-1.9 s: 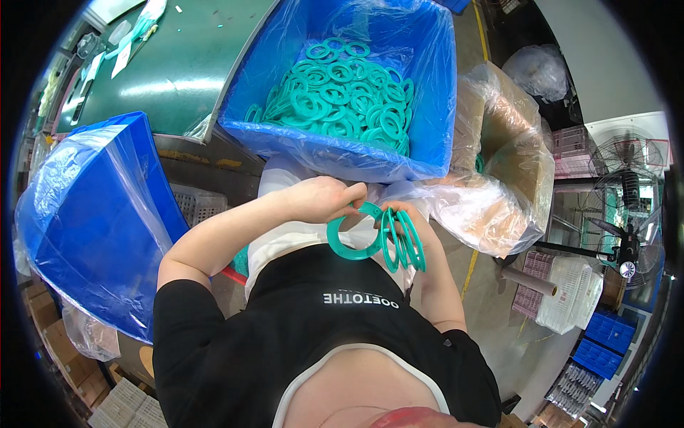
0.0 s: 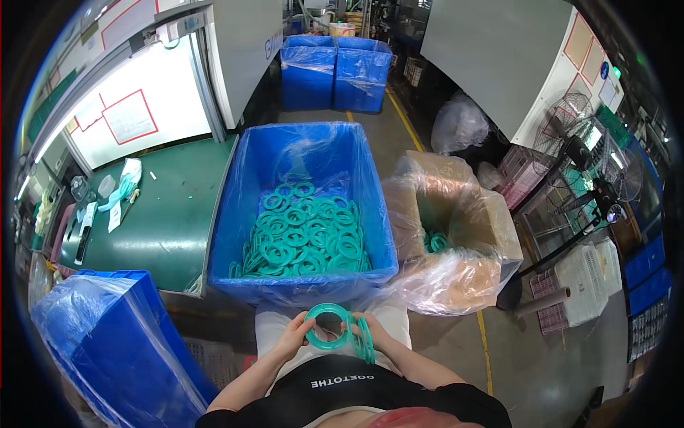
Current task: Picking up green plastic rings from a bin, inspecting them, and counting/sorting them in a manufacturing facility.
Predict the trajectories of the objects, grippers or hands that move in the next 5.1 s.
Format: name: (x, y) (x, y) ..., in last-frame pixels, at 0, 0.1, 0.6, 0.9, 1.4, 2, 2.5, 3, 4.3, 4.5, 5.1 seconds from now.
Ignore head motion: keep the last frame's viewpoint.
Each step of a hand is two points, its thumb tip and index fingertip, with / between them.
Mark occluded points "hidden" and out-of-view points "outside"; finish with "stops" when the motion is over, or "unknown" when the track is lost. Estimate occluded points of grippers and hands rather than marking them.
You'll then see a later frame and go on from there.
green plastic ring: (328, 326) (328, 324) (380, 269) (438, 237) hidden hidden hidden hidden hidden hidden hidden
bunch of green plastic rings: (363, 340) (363, 337) (409, 300) (390, 294) (367, 330) (368, 325) (374, 316) (375, 319) (370, 323) (354, 332) (359, 339)
left hand: (310, 318)/(314, 323) (311, 319)/(310, 322) (300, 304)/(305, 311) (319, 316)/(325, 320) (312, 313)/(318, 315) (308, 307)/(314, 305) (319, 302)/(322, 309) (325, 309)/(328, 320) (341, 315)/(347, 318) (341, 322)/(345, 323) (345, 331)/(350, 337)
right hand: (344, 324)/(343, 327) (343, 324)/(341, 324) (391, 280)/(384, 281) (386, 283)/(386, 277) (350, 315)/(349, 312) (345, 308)/(338, 310) (352, 302)/(352, 303) (353, 313)/(354, 313) (366, 307)/(364, 302) (358, 317)/(353, 309) (352, 321)/(341, 308)

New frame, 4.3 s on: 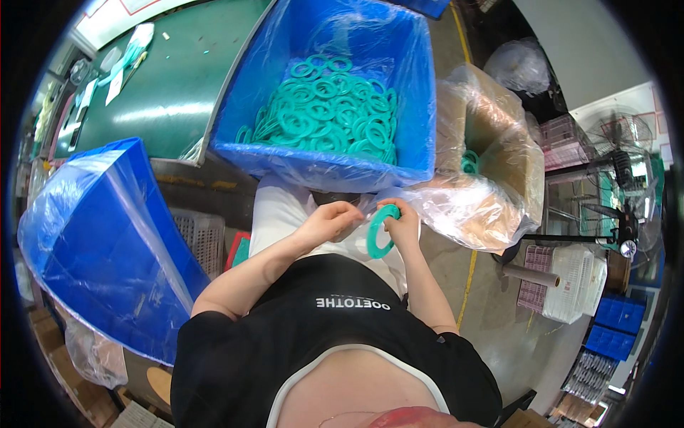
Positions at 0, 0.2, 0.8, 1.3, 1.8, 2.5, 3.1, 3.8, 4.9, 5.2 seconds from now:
bunch of green plastic rings: (383, 231) (363, 238) (366, 247) (392, 242) (389, 245) (379, 258) (454, 213) (356, 223) hidden hidden
green plastic ring: hidden hidden hidden (351, 209) (358, 199) (347, 211) (491, 156) hidden hidden hidden
left hand: (356, 216)/(362, 221) (353, 223)/(357, 225) (354, 234)/(358, 242) (332, 217)/(337, 215) (346, 222)/(356, 218) (326, 200)/(327, 204) (326, 187)/(330, 196) (342, 200)/(347, 213) (235, 251)/(237, 249) (196, 157)/(193, 135)
right hand: (383, 212)/(383, 206) (371, 221)/(368, 210) (364, 224)/(356, 206) (378, 211)/(363, 211) (371, 209)/(360, 220) (352, 228)/(350, 229) (442, 179)/(434, 177) (371, 208)/(365, 206) (398, 152)/(391, 152) (349, 132)/(347, 134)

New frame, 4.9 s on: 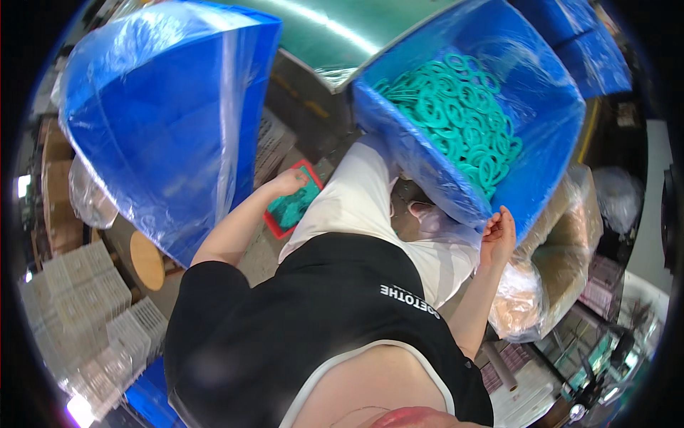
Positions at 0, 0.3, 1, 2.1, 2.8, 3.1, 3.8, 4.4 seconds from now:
bunch of green plastic rings: hidden hidden hidden hidden (498, 169) (475, 248) (455, 285) (441, 285)
green plastic ring: hidden hidden hidden hidden (467, 122) (450, 188) (435, 235) (436, 230)
left hand: (303, 184)/(305, 183) (344, 84)/(359, 63) (383, 54)/(389, 18) (391, 58)/(393, 21) (405, 68)/(419, 35) (447, 196)/(452, 193) (429, 215)/(435, 223) (424, 214)/(428, 224)
right hand: (508, 215)/(503, 209) (487, 168)/(482, 167) (401, 104)/(398, 100) (400, 114)/(398, 107) (481, 133)/(478, 135) (483, 212)/(465, 207) (460, 253)/(453, 242) (446, 250)/(440, 249)

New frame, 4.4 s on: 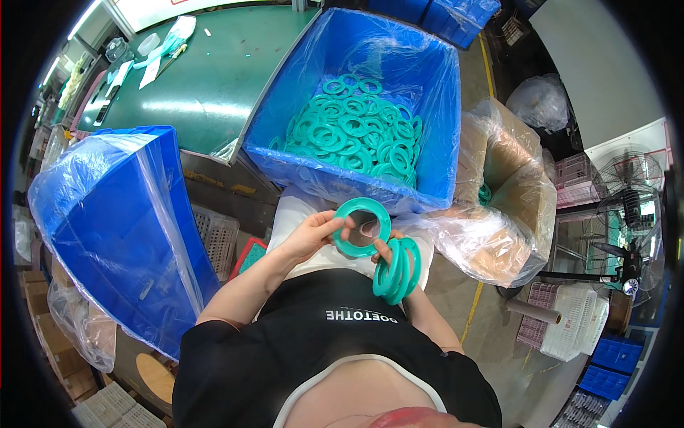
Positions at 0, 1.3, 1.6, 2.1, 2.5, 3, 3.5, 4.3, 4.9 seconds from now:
bunch of green plastic rings: (397, 270) (465, 243) (402, 251) (413, 261) (401, 265) (479, 240) (403, 245) (411, 256) (397, 270)
green plastic ring: (361, 227) (507, 194) hidden hidden hidden hidden hidden hidden hidden
green plastic ring: hidden hidden (386, 241) (370, 235) (364, 231) (501, 194) hidden hidden hidden
green plastic ring: hidden hidden hidden hidden hidden hidden (387, 221) (359, 238) (367, 221)
left hand: (341, 219)/(351, 226) (349, 218)/(355, 223) (373, 240)/(378, 241) (353, 222)/(360, 238) (344, 222)/(339, 221) (351, 218)/(355, 229) (376, 240)/(377, 235) (365, 212)/(359, 227) (344, 206)/(340, 207)
right hand: (380, 238)/(378, 241) (460, 213)/(455, 210) (392, 227)/(394, 223) (387, 238)/(385, 241) (379, 236)/(381, 242) (478, 212)/(473, 205) (386, 216)/(381, 215) (386, 230)/(384, 221) (375, 241)/(375, 235)

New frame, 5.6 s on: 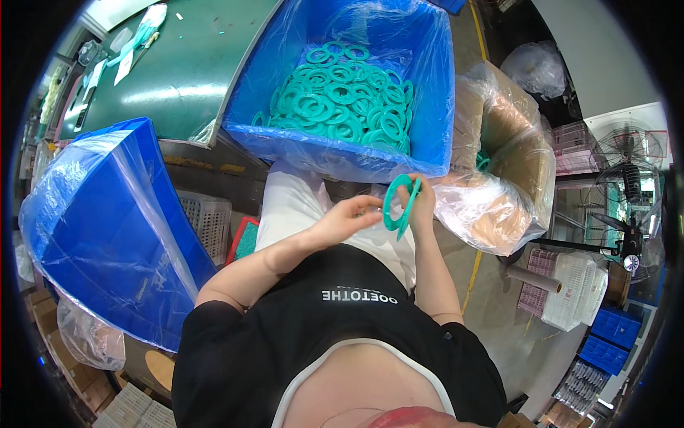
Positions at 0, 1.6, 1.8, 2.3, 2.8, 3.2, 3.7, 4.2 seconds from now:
bunch of green plastic rings: (401, 205) (397, 207) (377, 199) (377, 177) (363, 205) (363, 206) (368, 197) (366, 212)
left hand: (377, 213)/(385, 210) (381, 230)/(380, 221) (355, 198)/(357, 201) (348, 192)/(350, 188) (341, 180)/(351, 194) (341, 186)/(337, 183) (349, 193)/(358, 205) (351, 197)/(353, 210)
right hand: (397, 187)/(405, 181) (382, 188)/(391, 181) (380, 191)/(388, 180) (412, 184)/(409, 178) (377, 207)/(375, 206) (378, 205)/(376, 204) (359, 216)/(365, 210) (374, 203)/(371, 201)

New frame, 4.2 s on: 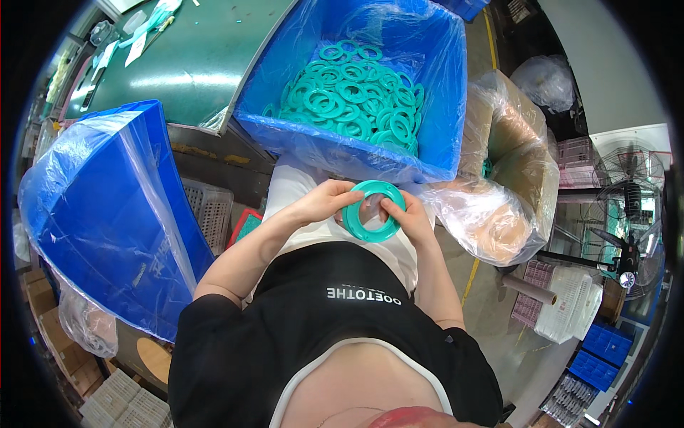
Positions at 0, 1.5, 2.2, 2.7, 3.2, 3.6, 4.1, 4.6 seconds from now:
bunch of green plastic rings: (374, 211) (406, 145) hidden hidden hidden hidden hidden hidden
bunch of green plastic rings: hidden hidden hidden (392, 120) (394, 129) (367, 135) (363, 151) (353, 144)
left hand: (361, 194)/(362, 207) (247, 201)/(253, 203) (208, 131)/(211, 117) (248, 72)/(248, 38) unknown
right hand: (383, 202)/(379, 200) (421, 154)/(417, 151) (480, 140)/(492, 132) (391, 138)/(386, 128) (385, 147)/(387, 148) (375, 139)/(376, 125) (365, 160)/(367, 145) (354, 163)/(355, 137)

